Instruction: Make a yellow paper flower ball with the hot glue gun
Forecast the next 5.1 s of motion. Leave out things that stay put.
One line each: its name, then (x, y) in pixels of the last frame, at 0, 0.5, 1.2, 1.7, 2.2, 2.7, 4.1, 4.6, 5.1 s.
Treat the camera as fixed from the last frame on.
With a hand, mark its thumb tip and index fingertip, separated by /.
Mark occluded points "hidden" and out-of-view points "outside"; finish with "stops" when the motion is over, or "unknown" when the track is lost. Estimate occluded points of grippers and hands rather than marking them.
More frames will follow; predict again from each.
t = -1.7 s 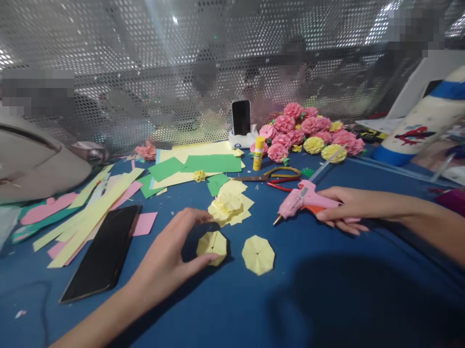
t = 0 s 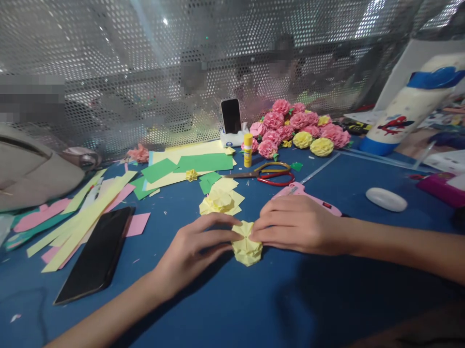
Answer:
folded yellow paper rosette: (245, 237) (245, 239) (245, 240) (245, 242) (245, 241) (244, 242) (254, 254) (250, 250) (250, 251)
folded yellow paper rosette: (248, 255) (248, 255) (248, 255) (248, 255) (248, 255) (249, 258) (251, 264) (248, 260) (247, 258)
left hand: (231, 245)/(246, 240) (230, 246)/(245, 243) (229, 250)/(245, 247) (229, 252)/(245, 248) (229, 251)/(245, 248) (226, 236)/(236, 228) (243, 260)/(247, 244) (253, 268)/(247, 240) (254, 269)/(245, 239)
right hand: (264, 241)/(255, 239) (265, 237)/(252, 241) (263, 240)/(252, 243) (263, 241)/(253, 244) (262, 245)/(253, 247) (262, 245)/(254, 246) (266, 264)/(259, 247) (268, 253)/(261, 245) (267, 245)/(268, 248)

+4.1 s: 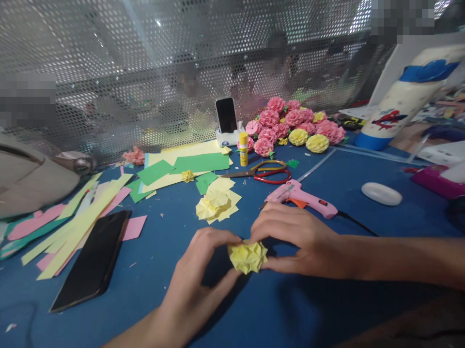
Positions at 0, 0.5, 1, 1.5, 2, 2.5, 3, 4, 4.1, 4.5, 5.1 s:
folded yellow paper rosette: (248, 254) (244, 251) (244, 252) (244, 252) (245, 249) (245, 249) (248, 247) (247, 242) (248, 240) (252, 247) (253, 249)
folded yellow paper rosette: (248, 264) (245, 262) (245, 263) (244, 262) (246, 259) (245, 257) (248, 256) (247, 251) (249, 249) (252, 257) (253, 260)
left hand: (236, 261)/(239, 245) (247, 269)/(240, 241) (247, 270)/(237, 240) (246, 268)/(239, 250) (244, 265)/(239, 246) (239, 260)/(241, 250) (245, 260)/(247, 245) (239, 255)/(240, 244) (239, 255)/(241, 243) (245, 260)/(250, 249) (247, 264)/(251, 253)
right hand: (259, 264)/(252, 247) (261, 253)/(254, 245) (260, 245)/(261, 248) (258, 244)/(256, 245) (262, 240)/(262, 248) (262, 253)/(256, 246) (267, 245)/(263, 246) (268, 240)/(265, 236) (268, 246)/(264, 235) (269, 245)/(267, 246) (270, 241)/(268, 248)

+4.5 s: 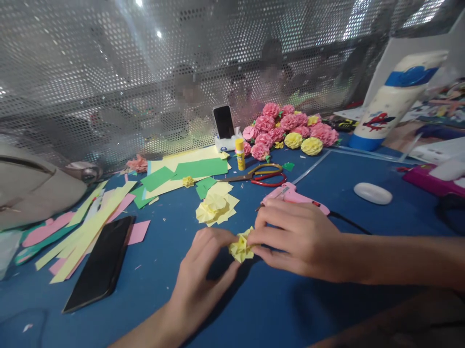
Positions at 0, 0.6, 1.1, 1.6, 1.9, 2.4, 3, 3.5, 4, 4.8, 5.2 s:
folded yellow paper rosette: (242, 245) (243, 247) (240, 246) (236, 243) (237, 245) (234, 245) (231, 243) (233, 245) stops
folded yellow paper rosette: (243, 254) (243, 257) (240, 256) (236, 252) (236, 254) (233, 253) (232, 252) (233, 253) stops
left hand: (236, 257)/(240, 247) (238, 260)/(240, 250) (239, 262)/(239, 247) (232, 257)/(233, 244) (237, 257)/(235, 247) (236, 256)/(232, 245) stops
right hand: (255, 242)/(255, 243) (255, 239)/(255, 245) (252, 237)/(253, 242) (251, 242)/(246, 238) (246, 243)/(245, 237) (243, 240)/(244, 236) stops

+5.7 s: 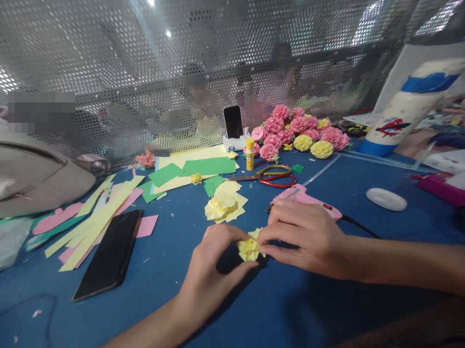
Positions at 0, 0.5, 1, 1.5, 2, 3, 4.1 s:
folded yellow paper rosette: (251, 246) (250, 245) (249, 245) (248, 245) (248, 245) (240, 242) (242, 241)
left hand: (258, 261)/(250, 245) (257, 259)/(250, 243) (257, 260)/(250, 243) (256, 259)/(248, 242) (259, 264)/(249, 239) (234, 237)/(244, 225) (237, 244)/(245, 205)
right hand: (263, 246)/(261, 243) (266, 240)/(264, 241) (263, 235)/(270, 242) (262, 236)/(267, 239) (264, 237)/(264, 238) (270, 233)/(260, 232) (263, 249)/(249, 230)

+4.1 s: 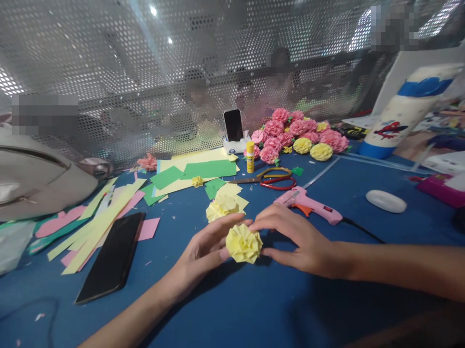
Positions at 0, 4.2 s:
folded yellow paper rosette: (225, 205) (183, 212)
left hand: (239, 246)/(246, 207) (186, 219)/(181, 199)
right hand: (264, 250)/(250, 232) (323, 205)/(327, 224)

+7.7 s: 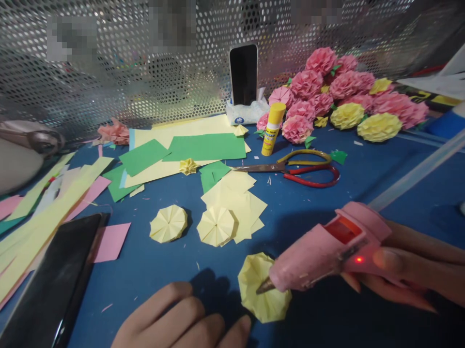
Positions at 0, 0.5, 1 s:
pink hot glue gun: (334, 246) (343, 248) (355, 251)
right hand: (369, 255)/(344, 284) (383, 259)/(353, 289) (413, 273)/(370, 301)

